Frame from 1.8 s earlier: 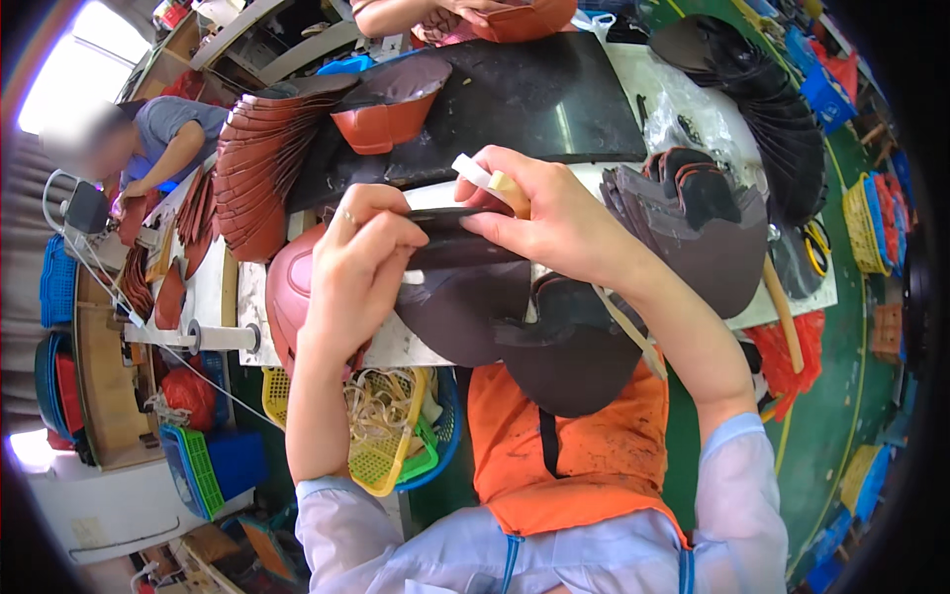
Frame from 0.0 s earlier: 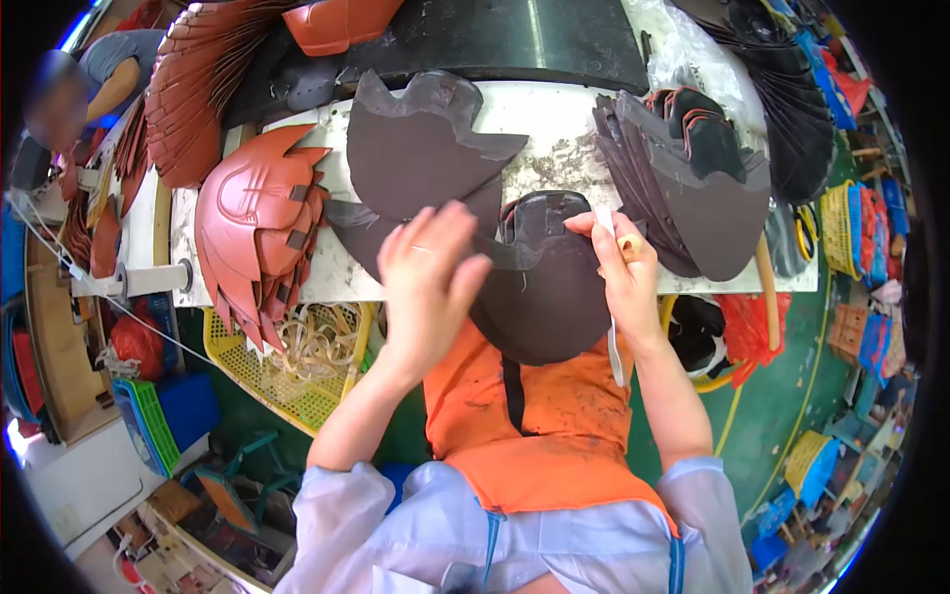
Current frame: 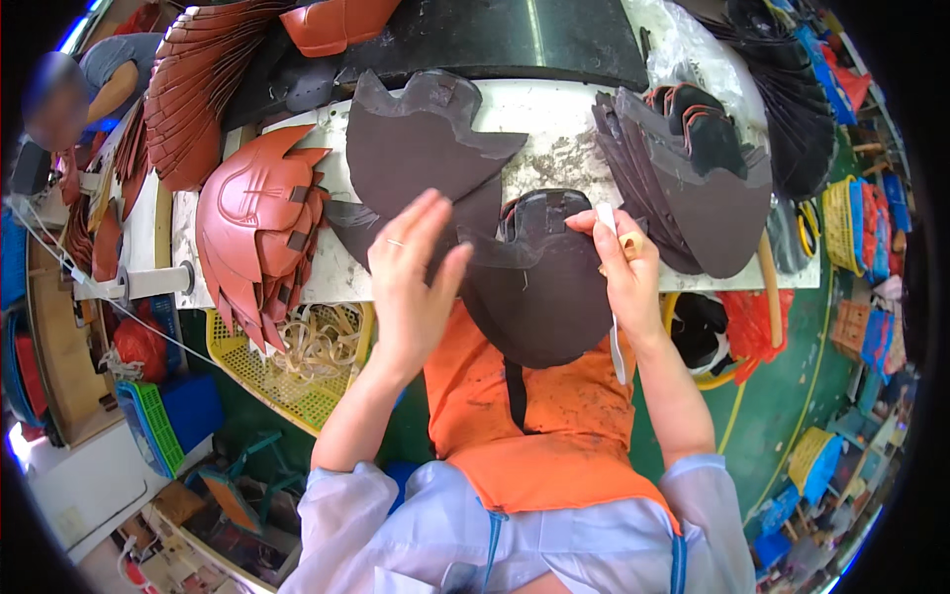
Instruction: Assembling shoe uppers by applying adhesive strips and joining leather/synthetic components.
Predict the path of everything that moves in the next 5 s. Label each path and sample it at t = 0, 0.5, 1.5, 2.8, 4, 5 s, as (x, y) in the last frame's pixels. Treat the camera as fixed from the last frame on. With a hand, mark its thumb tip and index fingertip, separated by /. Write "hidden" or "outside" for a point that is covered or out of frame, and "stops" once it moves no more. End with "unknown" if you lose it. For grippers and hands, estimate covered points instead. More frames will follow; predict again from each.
white adhesive strip with tan backing: (612, 275) (603, 252) (597, 244) (563, 271) (583, 259) (596, 259)
left hand: (473, 264)/(462, 212) (472, 262)/(482, 241) (487, 291)/(498, 248) (529, 251)/(540, 209) (529, 238)/(542, 216) (515, 241)/(524, 212)
right hand: (600, 224)/(579, 226) (585, 230)/(573, 230) (582, 233)/(574, 234) (573, 298)/(561, 207) (650, 270)/(600, 225) (578, 272)/(596, 215)

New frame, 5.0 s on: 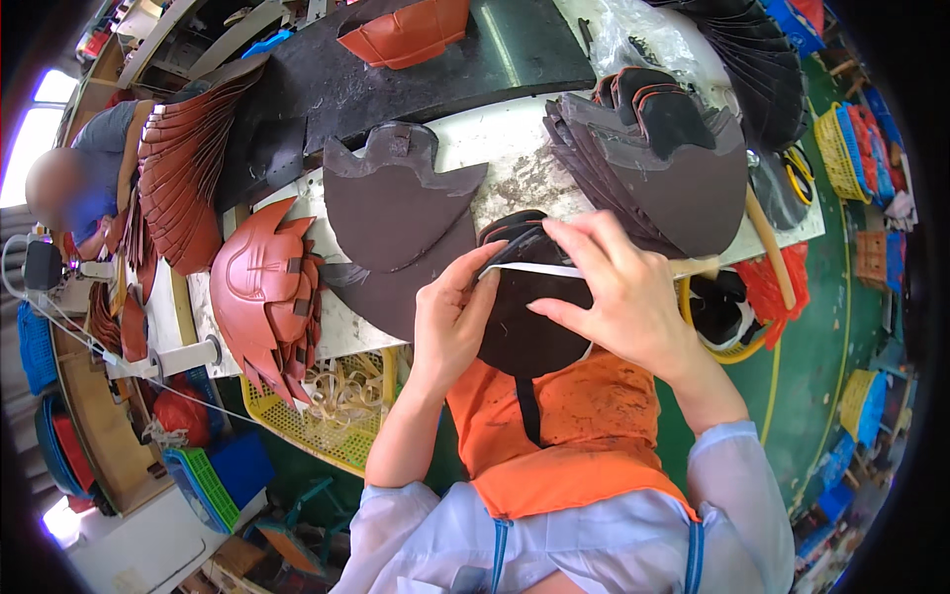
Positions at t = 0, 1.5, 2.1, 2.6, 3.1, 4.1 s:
white adhesive strip with tan backing: (572, 272) hidden (678, 236) (744, 266) (557, 275) (554, 246)
red shoe upper with dark lining: (395, 205) (395, 205) (412, 212) (340, 223) (548, 330) (553, 315)
left hand: (493, 271)/(496, 241) (523, 297)/(523, 269) (389, 169)/(405, 119) (274, 251)/(249, 194) (528, 292)/(543, 228) (519, 261)/(522, 244)
right hand: (555, 290)/(558, 232) (549, 283)/(541, 269) (674, 211)/(648, 173) (739, 267)/(758, 208) (564, 284)/(527, 207) (583, 244)/(595, 232)

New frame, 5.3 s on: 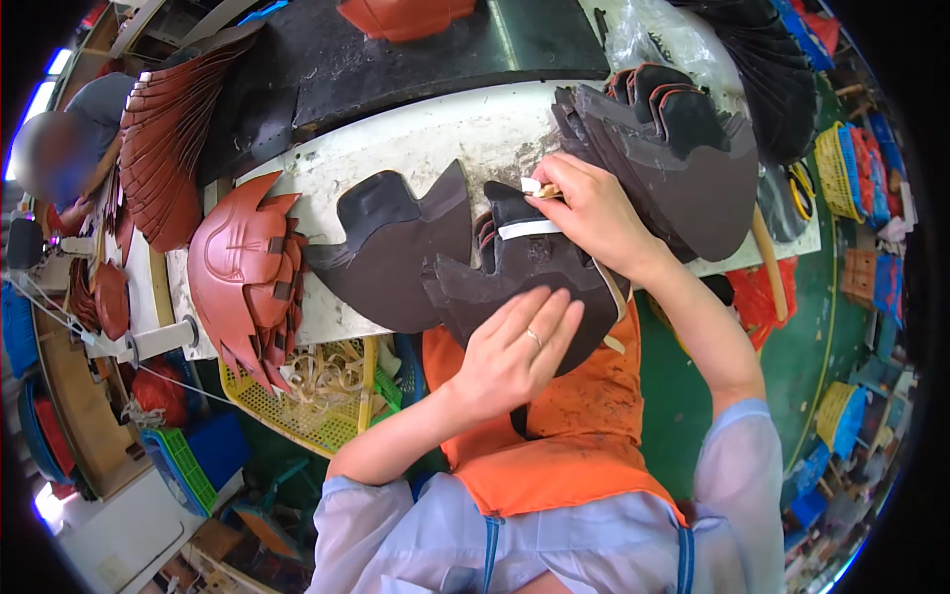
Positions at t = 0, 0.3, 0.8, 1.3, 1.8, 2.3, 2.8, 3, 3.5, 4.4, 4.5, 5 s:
white adhesive strip with tan backing: (546, 190) (543, 189) (591, 208) (648, 235) (708, 269) (565, 393) (470, 295) (451, 338) (450, 352) (395, 362) (390, 363) hidden
red shoe upper with dark lining: (534, 279) (563, 307) (546, 325) (538, 327) (517, 327) stops
left hand: (547, 331)/(572, 289) (533, 297)/(547, 251) (524, 293)/(517, 285) (504, 296)/(501, 260) (515, 381)/(546, 357) (536, 417)/(573, 389) (405, 376)/(415, 363) (388, 356)/(395, 349) (379, 368)/(380, 372) (338, 397)/(327, 383) (334, 406)/(324, 392) (283, 396)/(279, 398)
right hand: (534, 197)/(542, 180) (530, 203)/(536, 184) (546, 295)/(541, 280) (541, 301)/(540, 279) (704, 286)/(702, 238) (594, 374)/(573, 338) (621, 306)/(630, 238) (477, 327)/(492, 288) (527, 345)/(538, 338) (458, 352)/(473, 345) (461, 336)/(470, 336) (673, 351)/(657, 317)

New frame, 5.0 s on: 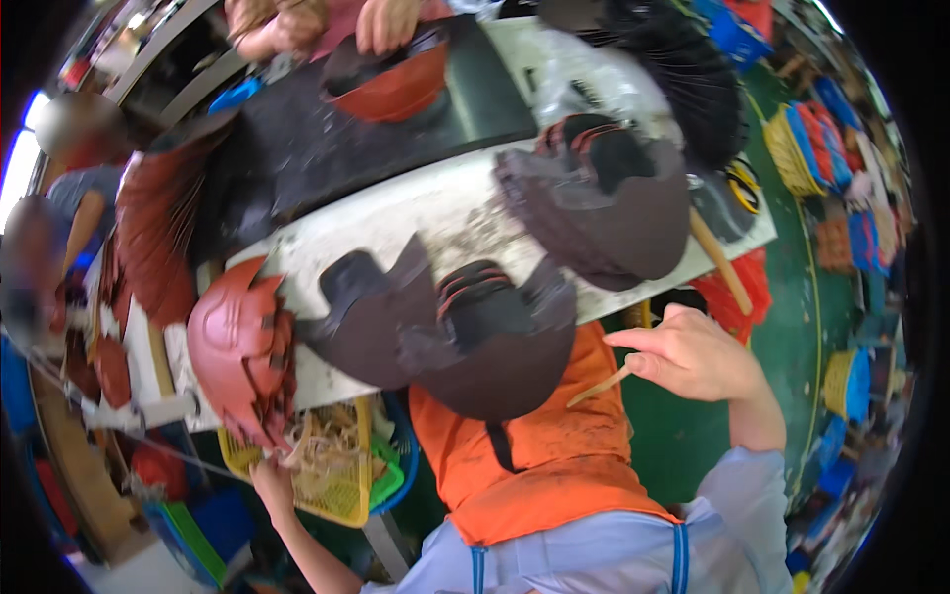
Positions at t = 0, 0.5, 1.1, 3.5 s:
left hand: (286, 459)/(283, 461) (274, 475)/(271, 462) (465, 460)/(464, 444) (292, 406)/(256, 349)
right hand: (629, 371)/(615, 345) (620, 92)/(612, 87) (617, 64)/(611, 64) (758, 156)/(739, 134)

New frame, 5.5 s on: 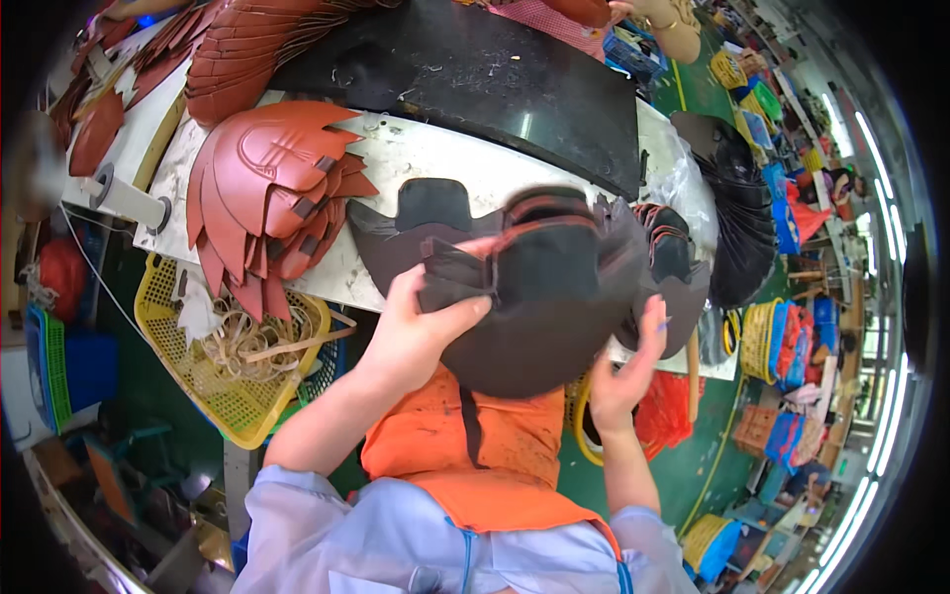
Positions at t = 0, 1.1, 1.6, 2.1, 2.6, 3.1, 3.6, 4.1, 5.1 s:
small stack of dark-lined red shoe uppers: (537, 304) (548, 295) (544, 298) (560, 290) (570, 293) (585, 280) (502, 242) stops
large stack of dark-lined red shoe uppers: (671, 282) (671, 282) (671, 282) (671, 282) (671, 282) (671, 282) (671, 282) (664, 262) (588, 291)
thin blue-tipped marking pen: (663, 324) (656, 264) (651, 256) (659, 275) (653, 287) (665, 283) (687, 315) (667, 310) hidden
left hand: (486, 307)/(489, 243) (544, 262)/(547, 244) (528, 270)/(529, 242) (543, 270)/(573, 234) (547, 268)/(579, 252) (538, 303)/(595, 275) (603, 285)/(619, 258) (511, 205)/(507, 163) (590, 378)/(619, 327)
right hand: (601, 349)/(630, 324) (614, 245)/(602, 216) (610, 235)/(597, 212) (610, 258)/(599, 226) (610, 262)/(610, 245) (624, 257)/(615, 245) (646, 296)/(645, 279) (630, 310)/(684, 263) (672, 324)/(649, 299)

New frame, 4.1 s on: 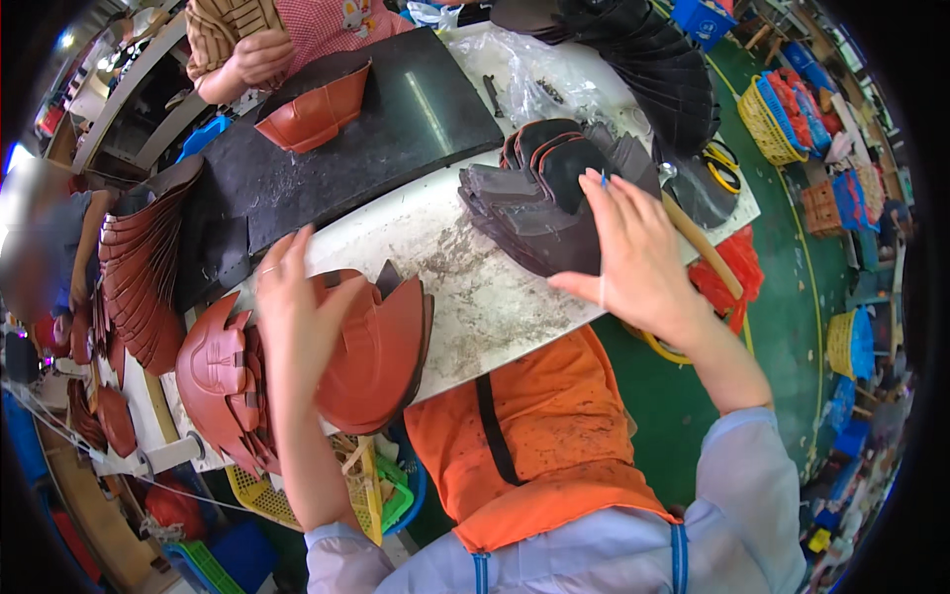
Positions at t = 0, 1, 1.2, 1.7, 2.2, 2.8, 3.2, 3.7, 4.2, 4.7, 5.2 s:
large stack of dark-lined red shoe uppers: (557, 200) (521, 272) (519, 274) (535, 273) (545, 221) stops
thin blue-tipped marking pen: (603, 245) hidden hidden hidden (609, 264) (616, 228) (580, 261) (597, 252) (591, 263) (599, 305) (617, 293)
red shoe upper with black tab: hidden (508, 288) (511, 290) (538, 297) (550, 296) (412, 342) (356, 301) (356, 301) (356, 301) (356, 301) hidden
red shoe upper with black tab: hidden hidden hidden hidden hidden (531, 309) (524, 320) (534, 313) (494, 284) (250, 349) (322, 348)
red shoe upper with black tab: hidden hidden hidden hidden hidden hidden hidden hidden (559, 357) (515, 315) (520, 314)
left hand: (367, 279)/(339, 244) (581, 352)/(563, 298) (567, 352)/(558, 302) (505, 280)/(476, 259) (507, 296)/(492, 255) (350, 314)/(351, 273) (499, 271)/(479, 206) (502, 272)/(485, 196) (436, 237)/(429, 211) (133, 357)/(111, 329) (466, 298)/(451, 267)
right hand: (565, 271)/(582, 180) (640, 230)/(602, 218) (645, 222)/(611, 211) (606, 230)/(647, 184) (556, 270)/(561, 240) (567, 232)/(574, 180) (547, 269)/(556, 228) (553, 260)/(567, 230) (546, 309)/(561, 220) (559, 313)/(578, 280) (569, 307)/(594, 259)

